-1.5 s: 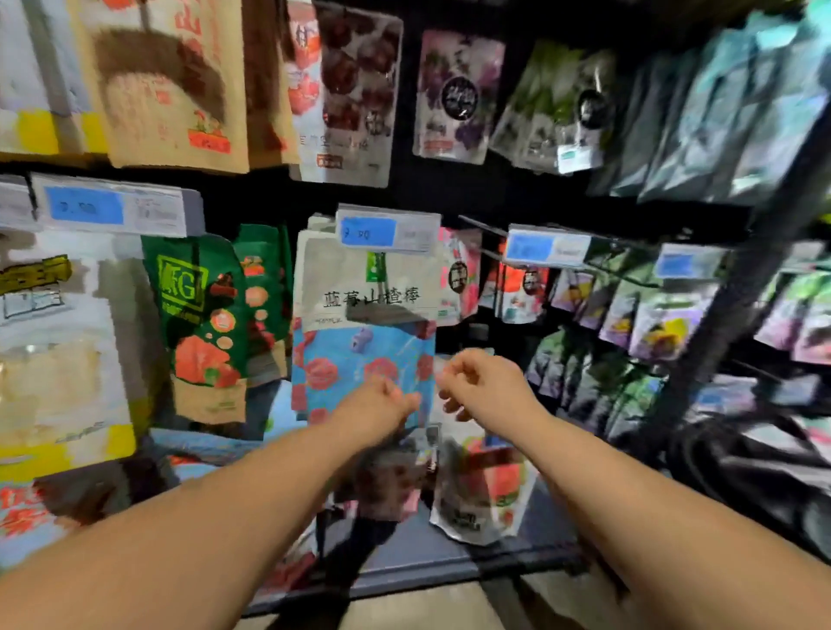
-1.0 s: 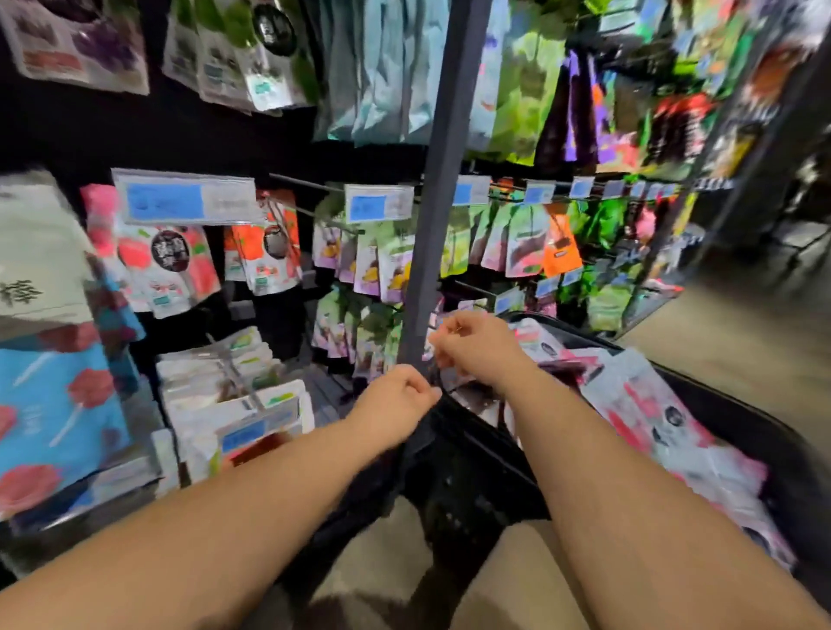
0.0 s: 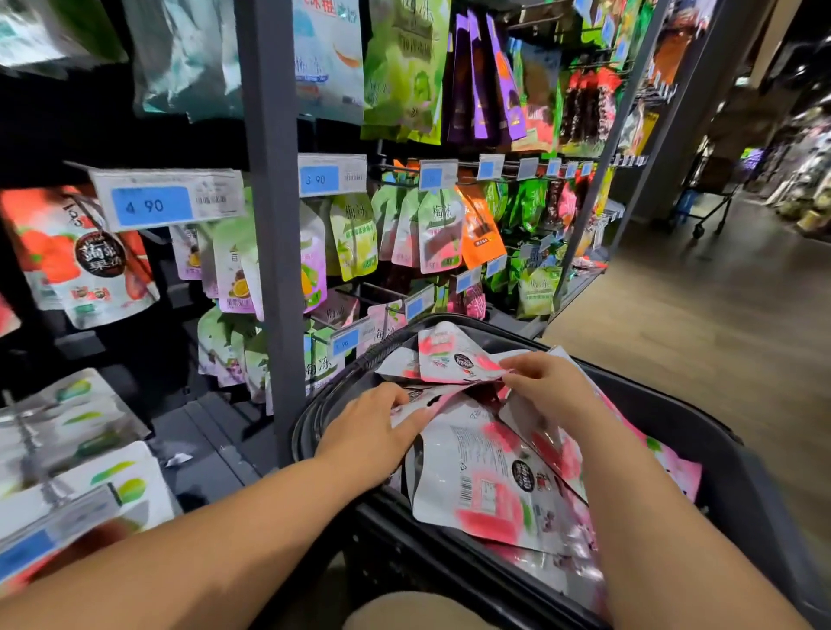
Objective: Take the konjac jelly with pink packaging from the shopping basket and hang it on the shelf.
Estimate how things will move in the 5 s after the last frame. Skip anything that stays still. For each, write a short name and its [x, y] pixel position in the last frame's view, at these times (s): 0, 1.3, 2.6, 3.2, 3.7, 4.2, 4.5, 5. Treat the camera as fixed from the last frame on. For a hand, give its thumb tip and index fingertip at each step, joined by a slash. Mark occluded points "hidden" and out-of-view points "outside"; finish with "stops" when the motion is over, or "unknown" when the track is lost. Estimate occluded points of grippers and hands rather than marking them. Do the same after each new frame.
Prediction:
pink peach konjac jelly pouch: [457, 357] [499, 356] [319, 379] [305, 383] [296, 372] [331, 371] [326, 375] [245, 389]
pink peach konjac jelly pouch: hidden hidden [434, 372] [413, 384] [454, 358] [467, 369] [453, 371] [381, 347]
left hand: [428, 402]/[409, 398] [463, 405]/[425, 343] [360, 438]/[347, 404] [327, 435]/[323, 402] [319, 427]/[310, 387] [346, 428]/[338, 392] [342, 432]/[334, 398] [257, 457]/[247, 412]
right hand: [503, 376]/[497, 367] [588, 282]/[594, 296] [460, 407]/[460, 377] [441, 384]/[441, 384] [493, 297]/[502, 305] [487, 314]/[527, 284] [447, 411]/[455, 400] [378, 408]/[410, 414]

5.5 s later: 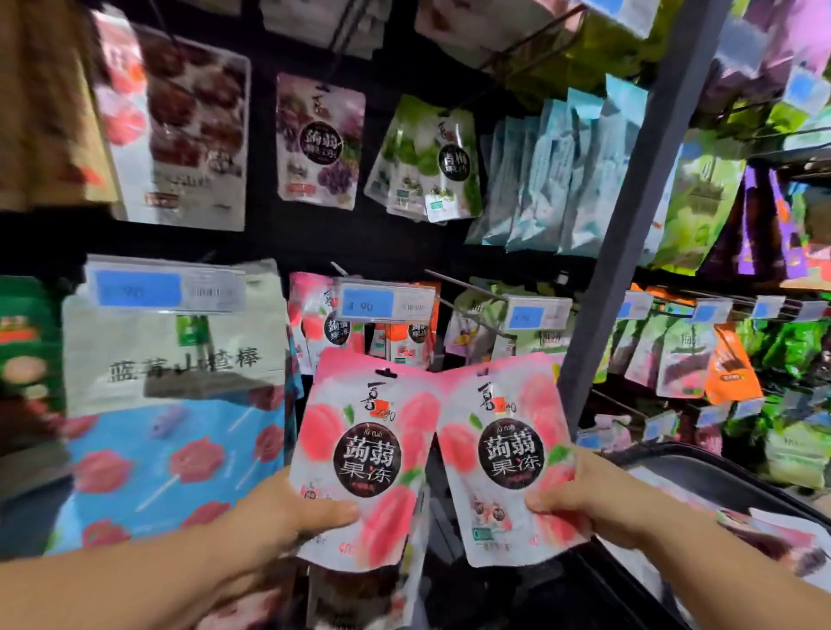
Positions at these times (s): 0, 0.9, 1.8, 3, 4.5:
pink peach konjac jelly pouch: [362, 461] [245, 434] [267, 441] [285, 440] [345, 438]
pink peach konjac jelly pouch: [509, 457] [378, 416] [377, 402] [383, 415] [389, 340]
left hand: [362, 534]/[372, 477] [216, 520]/[251, 462] [247, 537]/[278, 468] [261, 534]/[289, 463] [331, 505]/[342, 464]
right hand: [524, 521]/[537, 512] [385, 465]/[370, 435] [378, 448]/[367, 416] [384, 457]/[375, 421] [379, 429]/[384, 447]

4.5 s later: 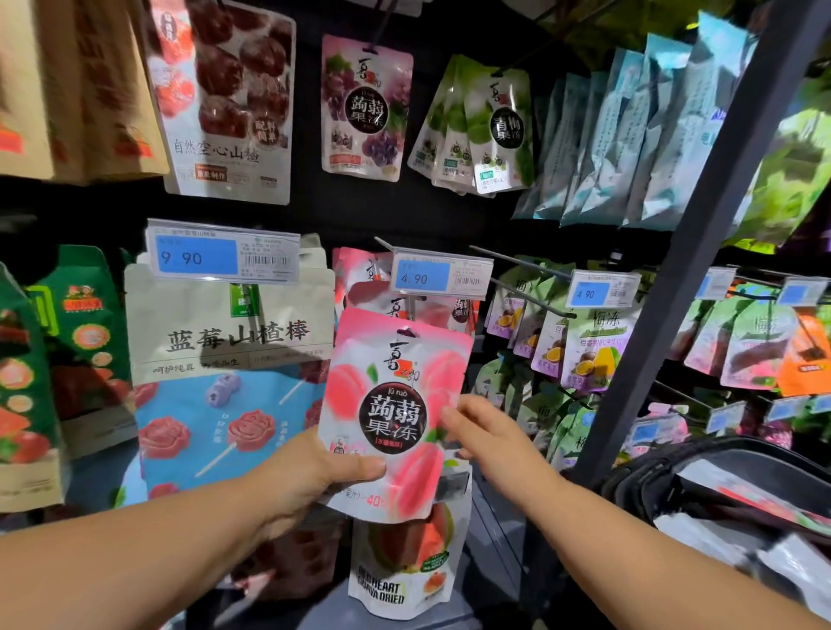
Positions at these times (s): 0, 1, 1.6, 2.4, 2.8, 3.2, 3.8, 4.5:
pink peach konjac jelly pouch: [392, 416] [416, 376] [411, 370] [399, 366] stops
pink peach konjac jelly pouch: hidden hidden hidden hidden [790, 504] [776, 512] outside outside
left hand: [387, 482]/[395, 442] [421, 421]/[415, 391] [408, 415]/[398, 430] [676, 504]/[661, 504] [737, 526]/[721, 513] [735, 529]/[715, 518] [739, 542]/[716, 525] [813, 604]/[765, 518]
right hand: [435, 408]/[437, 426] [439, 363]/[436, 367] [455, 382]/[462, 407] [730, 474]/[748, 496] outside outside outside outside

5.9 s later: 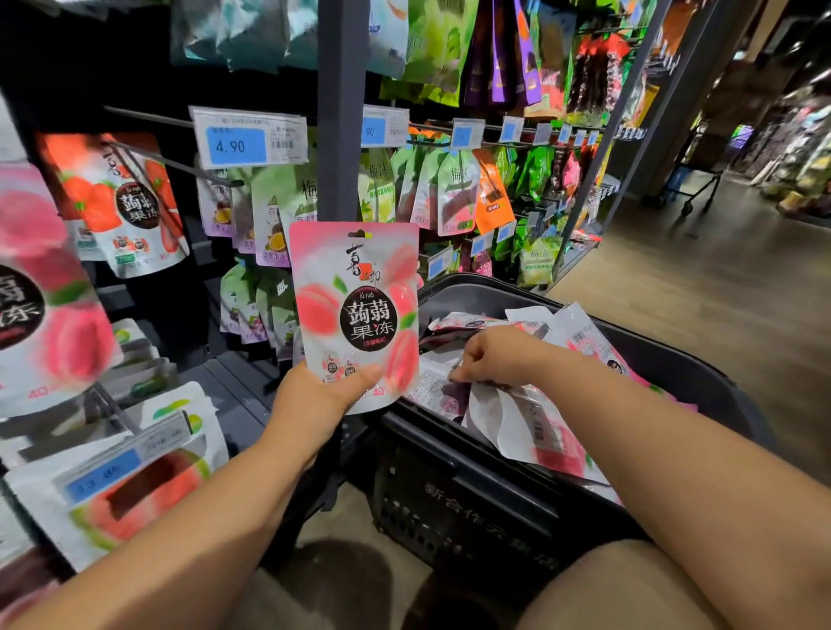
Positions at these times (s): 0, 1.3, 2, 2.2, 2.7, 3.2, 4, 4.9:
pink peach konjac jelly pouch: [360, 317] [369, 317] [370, 317] [363, 318] [279, 275] outside outside outside
pink peach konjac jelly pouch: [535, 423] [495, 318] [500, 367] [504, 342] [410, 228] [150, 301] outside [28, 315]
left hand: [392, 368]/[374, 347] [389, 372]/[381, 347] [393, 373]/[383, 351] [385, 371]/[376, 345] [324, 336]/[308, 307] [129, 393]/[114, 363] outside outside
right hand: [451, 375]/[476, 377] [499, 234]/[500, 283] [525, 367]/[530, 360] [524, 324]/[537, 323] [464, 236]/[462, 231] [191, 328]/[201, 289] [19, 425]/[31, 348] [98, 325]/[131, 318]

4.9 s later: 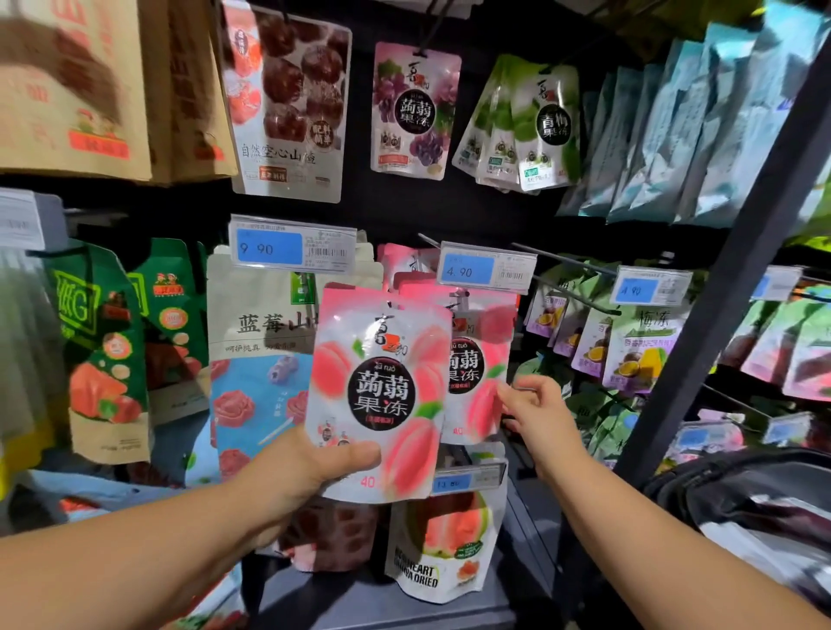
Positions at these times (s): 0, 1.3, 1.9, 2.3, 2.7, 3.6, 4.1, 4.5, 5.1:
pink peach konjac jelly pouch: [379, 394] [462, 371] [460, 371] [459, 374] [459, 373] [448, 360] [457, 363] [606, 422] [606, 422]
pink peach konjac jelly pouch: [470, 366] [412, 286] [412, 286] [412, 286] [412, 286] hidden hidden hidden hidden
left hand: [377, 461]/[386, 416] [466, 421]/[464, 398] [465, 423]/[462, 398] [471, 424]/[458, 394] [467, 419]/[457, 393] [455, 398]/[432, 394] [450, 417]/[441, 436] [518, 458]/[506, 484] [790, 564]/[763, 542]
right hand: [494, 383]/[507, 385] [495, 373]/[496, 405] [504, 375]/[488, 395] [505, 371]/[486, 396] [502, 366]/[486, 394] [489, 354]/[480, 390] [488, 389]/[497, 416] [556, 424]/[563, 449] outside

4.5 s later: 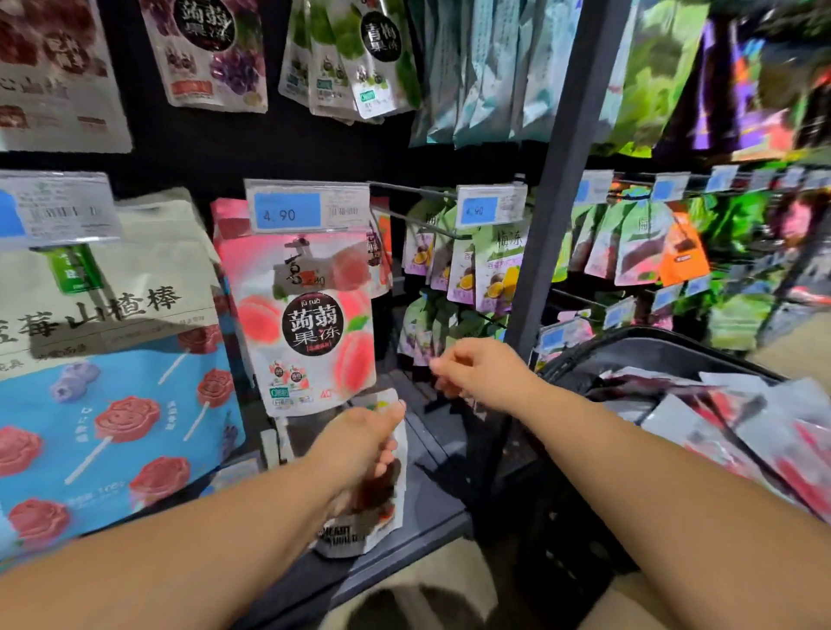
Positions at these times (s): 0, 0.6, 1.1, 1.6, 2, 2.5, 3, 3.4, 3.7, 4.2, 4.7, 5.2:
pink peach konjac jelly pouch: hidden hidden [765, 439] [765, 439] [759, 428] [746, 436] [751, 458] [711, 452] [728, 458] [793, 434] [761, 421] [755, 418]
left hand: [400, 402]/[391, 431] [624, 423]/[605, 412] [638, 443]/[591, 445] [636, 440]/[589, 441] [637, 440]/[589, 440] [634, 442]/[589, 443] [632, 442]/[584, 440] [634, 442]/[583, 442] stops
right hand: [430, 359]/[441, 381] [662, 401]/[668, 414] [726, 446]/[771, 425] [729, 433]/[743, 409] [757, 436]/[770, 439] [717, 414]/[723, 397] [733, 425]/[780, 433] [730, 431]/[793, 419] [765, 421]/[795, 400] outside [828, 389]/outside [797, 366]/outside

